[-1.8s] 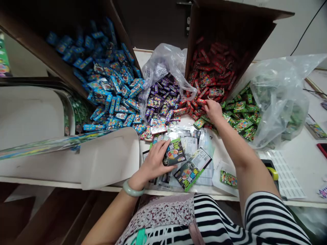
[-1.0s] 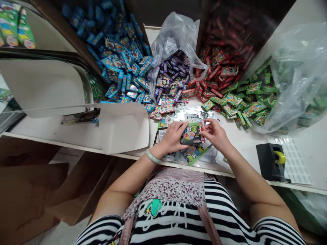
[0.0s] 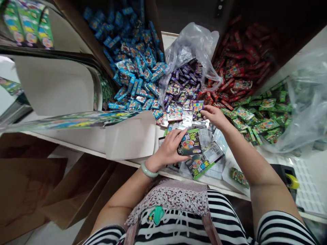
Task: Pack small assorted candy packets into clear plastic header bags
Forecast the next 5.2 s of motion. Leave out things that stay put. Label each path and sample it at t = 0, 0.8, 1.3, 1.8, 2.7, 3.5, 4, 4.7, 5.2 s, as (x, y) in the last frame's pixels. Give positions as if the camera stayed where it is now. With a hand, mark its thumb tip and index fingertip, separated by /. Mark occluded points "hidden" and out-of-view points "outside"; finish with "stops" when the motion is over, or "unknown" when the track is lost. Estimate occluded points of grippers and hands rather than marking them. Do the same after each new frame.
clear header bag with black and green printed card: (190, 142) (201, 144) (196, 145) (184, 148) (186, 142) (204, 153) (204, 155) (200, 150) (205, 150)
purple candy packet: (198, 109) (212, 142) hidden hidden hidden hidden hidden hidden hidden
blue candy packet: hidden hidden hidden hidden (208, 144) (221, 155) (222, 157) (223, 151) (218, 152)
left hand: (190, 157)/(188, 128) (197, 159)/(196, 132) (197, 161)/(194, 131) (187, 166)/(181, 131) (190, 156)/(185, 128) (200, 170)/(207, 140) (200, 172)/(206, 143) (198, 165)/(202, 137) (202, 164)/(201, 136)
right hand: (199, 111)/(198, 110) (214, 145)/(213, 131) (213, 134)/(208, 127) (173, 112)/(177, 109) (212, 149)/(211, 136) (223, 164)/(215, 149) (217, 171)/(213, 148) (216, 163)/(218, 142) (209, 170)/(213, 140)

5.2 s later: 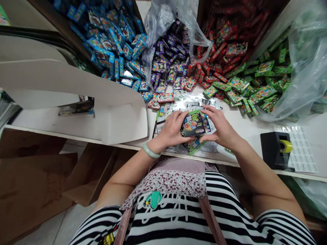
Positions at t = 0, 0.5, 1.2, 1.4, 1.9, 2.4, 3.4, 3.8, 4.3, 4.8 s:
clear header bag with black and green printed card: (194, 124) (194, 135) (186, 147) (186, 146) (260, 109) (271, 104) (252, 108) (222, 121) (196, 142) (237, 126)
blue candy packet: (206, 123) (199, 118) (187, 134) (188, 132) (284, 100) (302, 95) (261, 98) (236, 101) (204, 126) (275, 123)
left hand: (193, 139)/(190, 111) (190, 123)/(187, 113) (184, 143)/(183, 133) (183, 142)/(182, 131) (180, 133)/(178, 115) (183, 132)/(180, 115) (184, 132)/(182, 118) (192, 129)/(190, 110) (189, 137)/(191, 122) (197, 139)/(199, 120)
right hand: (198, 141)/(200, 111) (204, 123)/(202, 116) (194, 139)/(193, 137) (192, 139)/(191, 133) (271, 119)/(294, 110) (267, 115)/(273, 105) (263, 112)/(267, 106) (240, 117)/(246, 106) (203, 133)/(206, 125) (257, 128)/(272, 121)

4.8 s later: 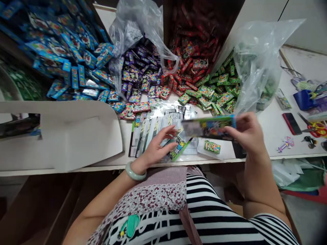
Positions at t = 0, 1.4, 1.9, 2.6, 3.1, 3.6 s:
clear header bag with black and green printed card: (208, 127) (221, 121) (213, 132) (174, 149) stops
blue candy packet: (233, 121) hidden hidden (173, 130) (173, 136) (173, 135)
left hand: (176, 144)/(175, 126) (165, 135)/(163, 125) (188, 137)/(191, 118) (169, 148)/(168, 140) (168, 149)/(164, 133) (169, 147)/(165, 132)
right hand: (222, 127)/(231, 120) (235, 131)/(233, 124) (231, 128)/(220, 124) (177, 134)/(174, 130) (175, 139)/(173, 137) (181, 140)/(181, 136)

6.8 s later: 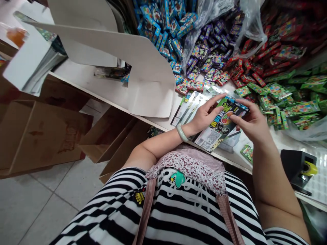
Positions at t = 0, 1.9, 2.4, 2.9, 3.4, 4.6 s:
clear header bag with black and green printed card: (221, 124) (258, 182) (243, 168) (224, 160) (208, 152) (206, 151)
blue candy packet: (238, 103) (294, 193) (269, 163) (238, 146) (216, 137) (213, 140)
left hand: (224, 108)/(228, 94) (203, 139)/(208, 129) (202, 138)/(207, 129) (213, 149)/(221, 132) (203, 143)/(207, 132) (208, 141)/(209, 141)
right hand: (229, 116)/(235, 102) (247, 187)/(250, 173) (261, 182)/(277, 178) (237, 162)/(244, 153) (222, 146)/(227, 142) (220, 145)/(219, 144)

